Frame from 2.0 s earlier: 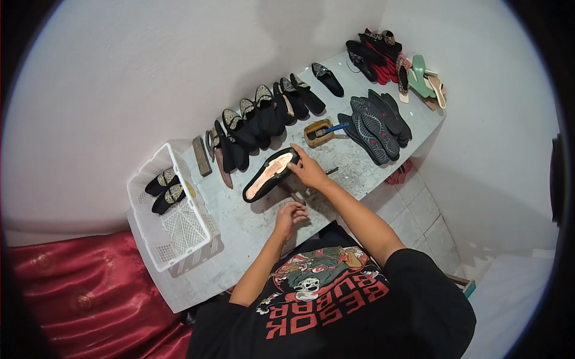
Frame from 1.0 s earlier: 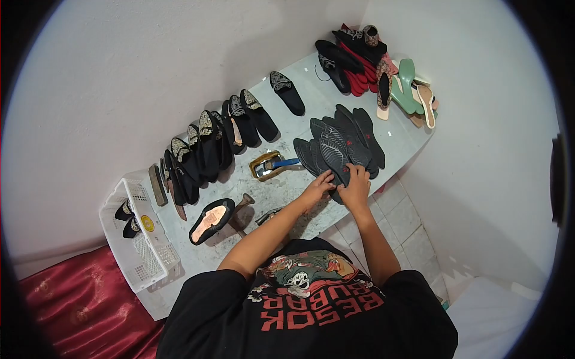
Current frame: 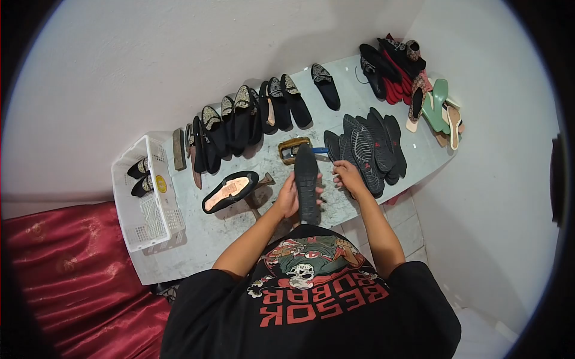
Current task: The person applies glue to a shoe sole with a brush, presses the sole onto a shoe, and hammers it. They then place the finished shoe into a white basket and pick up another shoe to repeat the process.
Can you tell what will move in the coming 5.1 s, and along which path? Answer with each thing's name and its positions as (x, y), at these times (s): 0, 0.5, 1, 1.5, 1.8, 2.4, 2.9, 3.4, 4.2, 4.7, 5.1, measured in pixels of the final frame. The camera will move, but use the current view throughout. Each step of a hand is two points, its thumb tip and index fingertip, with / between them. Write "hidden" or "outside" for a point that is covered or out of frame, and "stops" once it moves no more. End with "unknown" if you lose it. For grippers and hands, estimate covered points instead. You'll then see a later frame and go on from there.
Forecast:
black rubber shoe sole: (307, 183) (275, 205) (260, 207) (254, 212) (252, 214) (268, 193) (260, 180) (251, 183) (245, 181) stops
blue-handled glue brush: (319, 151) (309, 146) (296, 154) (287, 151) (292, 147) (323, 135) (308, 123) (282, 127) (272, 157) (272, 155) (284, 147)
left hand: (293, 171)/(315, 171) (268, 197)/(290, 195) (260, 195)/(282, 195) (257, 202)/(276, 201) (255, 203)/(274, 203) (269, 177)/(291, 182) (261, 161)/(288, 164) (254, 164)/(280, 162) (250, 160)/(276, 157) stops
right hand: (332, 167)/(334, 163) (314, 143)/(314, 138) (295, 155)/(298, 149) (283, 149)/(286, 147) (287, 146)/(291, 143) (342, 136)/(332, 141) (332, 115)/(323, 115) (292, 119)/(293, 118) (284, 145)/(285, 142) (283, 144)/(284, 143) (300, 140)/(299, 137)

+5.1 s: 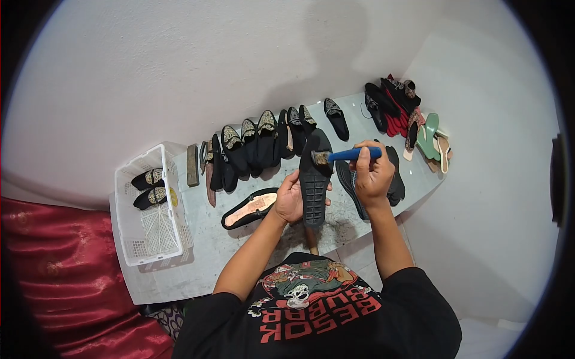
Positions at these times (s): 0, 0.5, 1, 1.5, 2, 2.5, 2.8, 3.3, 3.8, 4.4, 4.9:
black rubber shoe sole: (314, 177) (313, 178) (310, 181) (312, 184) (311, 181) (286, 178) (275, 182) (272, 183) (283, 184) (293, 188) (298, 192)
blue-handled glue brush: (346, 155) (351, 163) (354, 156) (358, 146) (346, 155) (347, 141) (325, 164) (318, 172) (345, 148) (333, 149) (329, 143)
left hand: (297, 169)/(325, 169) (294, 171)/(322, 168) (290, 174)/(320, 172) (294, 175)/(323, 176) (290, 171)/(320, 170) (268, 174)/(292, 165) (257, 179)/(279, 168) (254, 179)/(278, 172) (265, 178)/(288, 176) (272, 181)/(297, 180) (278, 186)/(304, 188)
right hand: (364, 148)/(359, 148) (370, 150)/(363, 153) (377, 143)/(367, 145) (374, 139)/(368, 139) (355, 154)/(356, 151) (360, 135)/(356, 137) (329, 159)/(329, 161) (315, 169)/(318, 168) (361, 143)/(353, 147) (348, 140)/(342, 141) (339, 135)/(340, 135)

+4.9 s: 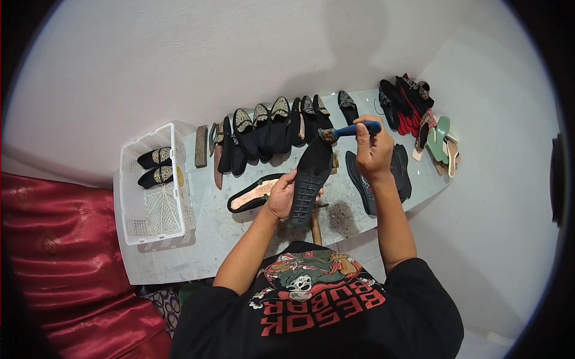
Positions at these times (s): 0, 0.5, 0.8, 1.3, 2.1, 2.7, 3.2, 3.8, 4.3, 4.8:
black rubber shoe sole: (310, 179) (311, 179) (314, 179) (311, 171) (312, 173) (303, 169) (312, 171) (312, 175) (312, 177) (288, 172)
blue-handled glue brush: (349, 131) (351, 137) (352, 133) (349, 151) (335, 159) (346, 157) (333, 148) (338, 137) (342, 130) (347, 143)
left hand: (291, 171)/(316, 176) (292, 171)/(319, 177) (294, 171)/(321, 176) (292, 164)/(317, 165) (292, 164)/(316, 161) (284, 161)/(308, 159) (294, 163)/(318, 162) (293, 167)/(319, 167) (293, 169)/(319, 169) (269, 169)/(291, 162)
right hand: (359, 125)/(359, 125) (359, 131)/(360, 131) (360, 129)/(362, 128) (354, 146)/(357, 144) (344, 154)/(347, 152) (356, 151)/(357, 150) (342, 141)/(344, 140) (352, 130)/(353, 130) (354, 125)/(354, 126) (355, 137)/(353, 141)

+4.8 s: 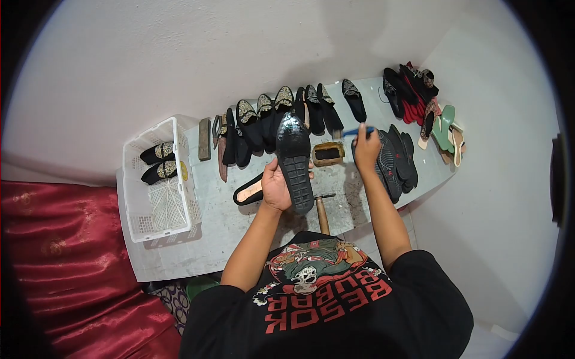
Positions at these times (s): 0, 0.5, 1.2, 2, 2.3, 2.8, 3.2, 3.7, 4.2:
black rubber shoe sole: (295, 162) (290, 159) (305, 148) (306, 151) (294, 143) (297, 145) (300, 143) (300, 144) (294, 140)
blue-handled glue brush: (354, 132) (340, 151) (326, 131) (322, 138) (320, 168) (318, 164) (349, 133) (336, 159) (340, 168)
left hand: (275, 159)/(298, 152) (270, 156)/(293, 149) (283, 143)/(304, 133) (281, 143)/(306, 135) (269, 137)/(296, 127) (270, 139)/(295, 129) (276, 136)/(301, 129) (277, 137)/(301, 129) (272, 134)/(298, 127)
right hand: (362, 125)/(360, 130) (340, 147)/(344, 148) (339, 127)/(336, 125) (334, 133)/(333, 131) (329, 164)/(329, 160) (330, 161)/(330, 157) (364, 129)/(361, 126) (344, 153)/(346, 151) (350, 164)/(350, 161)

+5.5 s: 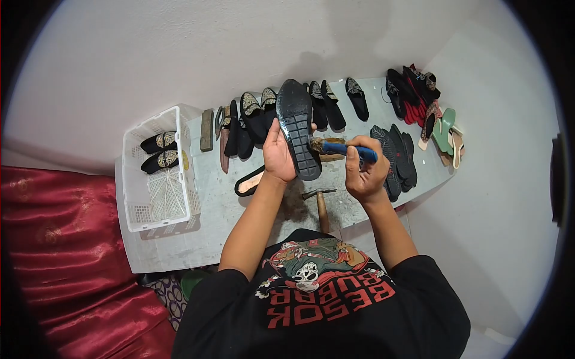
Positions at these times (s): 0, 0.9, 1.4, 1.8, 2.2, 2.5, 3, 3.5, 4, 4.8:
black rubber shoe sole: (297, 127) (294, 124) (292, 123) (286, 120) (287, 120) (291, 120) (296, 122) (313, 129) (319, 133) (321, 138)
blue-handled glue brush: (341, 149) (324, 150) (316, 145) (334, 155) (339, 153) (347, 149) (352, 143) (357, 127) (337, 125) (343, 109)
left hand: (273, 120)/(299, 109) (272, 116)/(298, 112) (270, 116)/(293, 109) (266, 111)/(285, 102) (265, 112)/(287, 102) (268, 112)/(291, 103) (271, 114)/(297, 105) (288, 119)/(316, 115) (292, 121)/(319, 116) (298, 128)/(325, 123)
right hand: (348, 148)/(352, 144) (331, 143)/(334, 141) (322, 142)/(327, 137) (344, 149)/(346, 147) (351, 144)/(352, 144) (359, 139)/(357, 140) (361, 136)/(362, 136) (368, 122)/(369, 122) (348, 122)/(350, 121) (356, 102)/(358, 103)

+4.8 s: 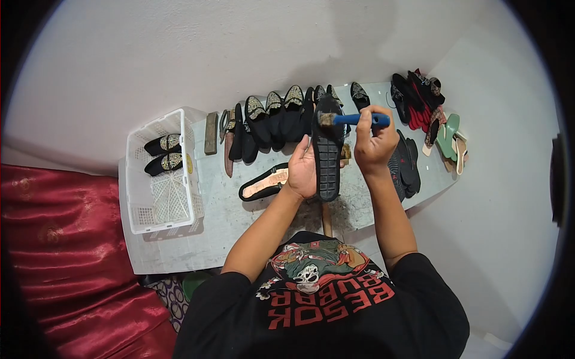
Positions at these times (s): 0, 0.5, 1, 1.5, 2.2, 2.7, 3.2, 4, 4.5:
black rubber shoe sole: (327, 145) (328, 147) (328, 148) (299, 161) (292, 177) (293, 177) (281, 176) (269, 180) (270, 181)
blue-handled glue brush: (351, 119) (362, 111) (375, 103) (366, 143) (350, 157) stops
left hand: (305, 135)/(332, 131) (306, 139)/(331, 137) (307, 139)/(333, 138) (282, 152)/(314, 144) (284, 169)/(288, 153) (294, 195)/(286, 160) (283, 193)/(277, 159) (251, 202)/(245, 183) (250, 203)/(245, 184)
right hand: (363, 112)/(365, 112) (376, 106)/(376, 107) (385, 100)/(386, 100) (376, 138)/(371, 141) (356, 145)/(366, 139) (310, 181)/(301, 158) (300, 184)/(292, 160) (295, 185)/(289, 162) (300, 182)/(296, 163)

